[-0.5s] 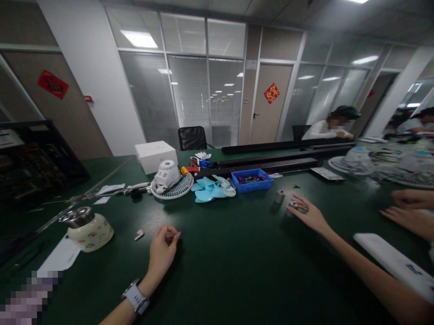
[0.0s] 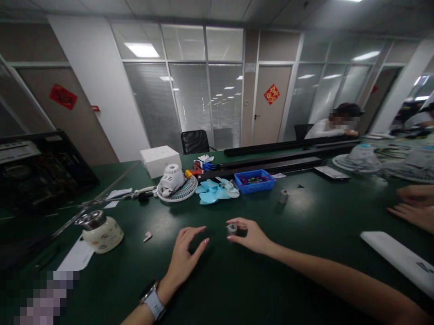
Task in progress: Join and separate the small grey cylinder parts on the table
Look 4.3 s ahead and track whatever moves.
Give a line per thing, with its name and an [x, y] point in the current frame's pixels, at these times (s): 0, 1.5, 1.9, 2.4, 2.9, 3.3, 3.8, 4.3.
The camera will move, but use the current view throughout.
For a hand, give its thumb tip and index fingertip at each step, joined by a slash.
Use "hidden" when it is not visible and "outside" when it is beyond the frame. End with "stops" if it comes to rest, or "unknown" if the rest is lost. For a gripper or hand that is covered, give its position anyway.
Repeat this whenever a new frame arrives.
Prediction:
small grey metal cylinder: [232, 231] [212, 243] [253, 225] [297, 213] stops
tiny dark metal insert: hidden [201, 239] [199, 244] [198, 248] [198, 248] [297, 198] [297, 203] [297, 203]
left hand: [205, 241]/[206, 229] [198, 245]/[199, 238] [198, 246]/[198, 238] [183, 232]/[189, 229] [182, 232]/[185, 233] [179, 240]/[188, 238] [179, 243]/[185, 245] [178, 245]/[184, 247]
right hand: [229, 240]/[227, 224] [209, 257]/[206, 237] [250, 233]/[249, 217] [269, 220]/[275, 203] [200, 248]/[200, 244] [300, 199]/[296, 196] [300, 203]/[296, 201] [300, 203]/[299, 202]

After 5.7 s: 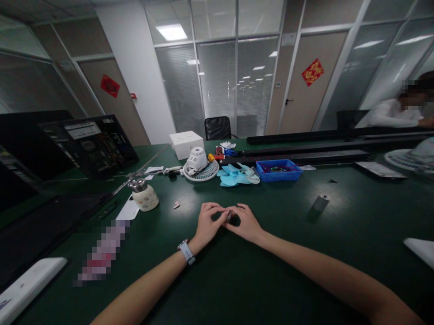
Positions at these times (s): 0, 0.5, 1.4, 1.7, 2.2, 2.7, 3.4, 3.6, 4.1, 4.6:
small grey metal cylinder: [229, 218] [226, 216] [321, 203] [321, 203] [321, 203] [321, 203] [321, 203] [323, 202] [236, 216] [228, 222]
tiny dark metal insert: hidden [218, 216] [215, 217] [215, 217] [310, 174] [312, 182] hidden hidden hidden hidden
left hand: [227, 212]/[228, 211] [215, 218]/[217, 215] [208, 207]/[207, 202] [207, 207]/[206, 203] [210, 208]/[208, 204] [209, 208]/[208, 205] [210, 209]/[208, 205] [210, 209]/[209, 205] [220, 216]/[220, 204] [224, 215]/[229, 212]
right hand: [224, 224]/[225, 213] [223, 225]/[224, 214] [254, 199]/[254, 188] [214, 221]/[213, 217] [313, 175]/[314, 175] [314, 181]/[317, 183] [324, 187]/[323, 184] [315, 205]/[321, 199] [233, 226]/[232, 213] [222, 231]/[224, 219]

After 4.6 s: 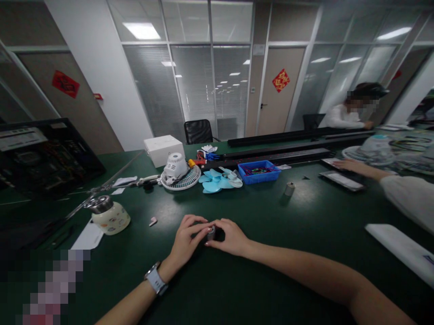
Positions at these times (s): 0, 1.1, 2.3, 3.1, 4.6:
small grey metal cylinder: [212, 234] [218, 227] [292, 198] stops
tiny dark metal insert: hidden [205, 227] [197, 231] [296, 187] [292, 191]
left hand: [207, 228]/[213, 223] [203, 227]/[204, 225] [188, 217]/[192, 215] [192, 217]/[193, 217] [191, 224]/[192, 220]
right hand: [206, 246]/[208, 231] [215, 238]/[217, 224] [199, 234]/[199, 228] [298, 189]/[295, 186] [292, 193]/[292, 192]

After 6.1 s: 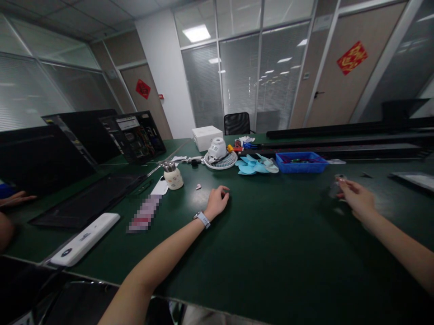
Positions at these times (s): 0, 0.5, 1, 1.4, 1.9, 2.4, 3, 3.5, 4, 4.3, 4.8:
small grey metal cylinder: [336, 189] [336, 189] [336, 189] [336, 189] [255, 189] [250, 195] [249, 194] [323, 198] [346, 197] stops
tiny dark metal insert: [338, 181] [341, 181] hidden hidden hidden hidden [236, 194] [232, 197] [232, 197] [229, 198] [332, 181]
left hand: [227, 194]/[229, 191] [228, 194]/[229, 190] [227, 194]/[229, 190] [228, 195]/[229, 190] [238, 191]/[238, 184] [248, 187]/[249, 186] [235, 197]/[235, 194] [224, 193]/[223, 190] [225, 190]/[226, 186] [217, 188]/[221, 189] [221, 189]/[224, 193]
right hand: [338, 184]/[339, 179] [341, 183]/[337, 180] [345, 178]/[343, 174] [338, 175]/[338, 171] [250, 195]/[250, 186] [245, 201]/[244, 192] [245, 201]/[246, 192] [317, 200]/[323, 195] [271, 204]/[273, 196] [229, 200]/[233, 197] [335, 186]/[332, 183]

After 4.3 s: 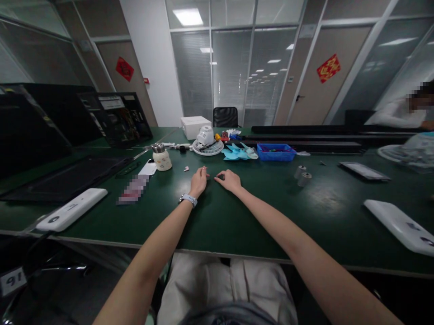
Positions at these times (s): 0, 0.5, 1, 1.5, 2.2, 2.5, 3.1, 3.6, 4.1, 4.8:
small grey metal cylinder: [305, 179] [305, 179] [305, 179] [305, 179] [302, 175] [260, 172] [232, 182] [233, 181] [266, 179] [315, 187]
tiny dark metal insert: [214, 179] [295, 163] [307, 171] [306, 170] hidden hidden hidden [221, 181] [218, 184] [218, 184]
left hand: [204, 167]/[207, 169] [207, 168]/[210, 173] [206, 171]/[206, 175] [207, 171]/[207, 175] [210, 171]/[209, 174] [220, 173]/[219, 173] [231, 177]/[232, 177] [219, 181]/[219, 181] [215, 175]/[215, 178] [206, 169]/[208, 173]
right hand: [214, 178]/[217, 177] [295, 166]/[294, 164] [309, 173]/[310, 172] [307, 172]/[308, 171] [294, 170]/[305, 169] [255, 174]/[260, 172] [228, 187]/[228, 181] [230, 185]/[230, 178] [262, 185]/[263, 178] [235, 185]/[235, 181]

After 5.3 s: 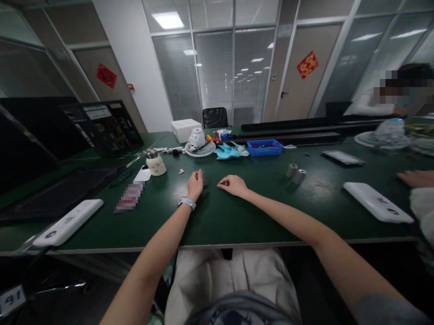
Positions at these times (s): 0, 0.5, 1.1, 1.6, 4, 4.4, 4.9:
tiny dark metal insert: [218, 186] [303, 166] [301, 171] hidden [212, 185] [212, 185] [260, 153]
left hand: [200, 170]/[203, 174] [201, 170]/[202, 174] [201, 171]/[202, 174] [202, 171]/[202, 174] [210, 177]/[210, 180] stops
right hand: [218, 186]/[219, 185] [305, 167]/[307, 167] [302, 172]/[303, 172] [289, 170]/[294, 167] [268, 166]/[270, 160] [213, 186]/[215, 181] [260, 157]/[260, 156]

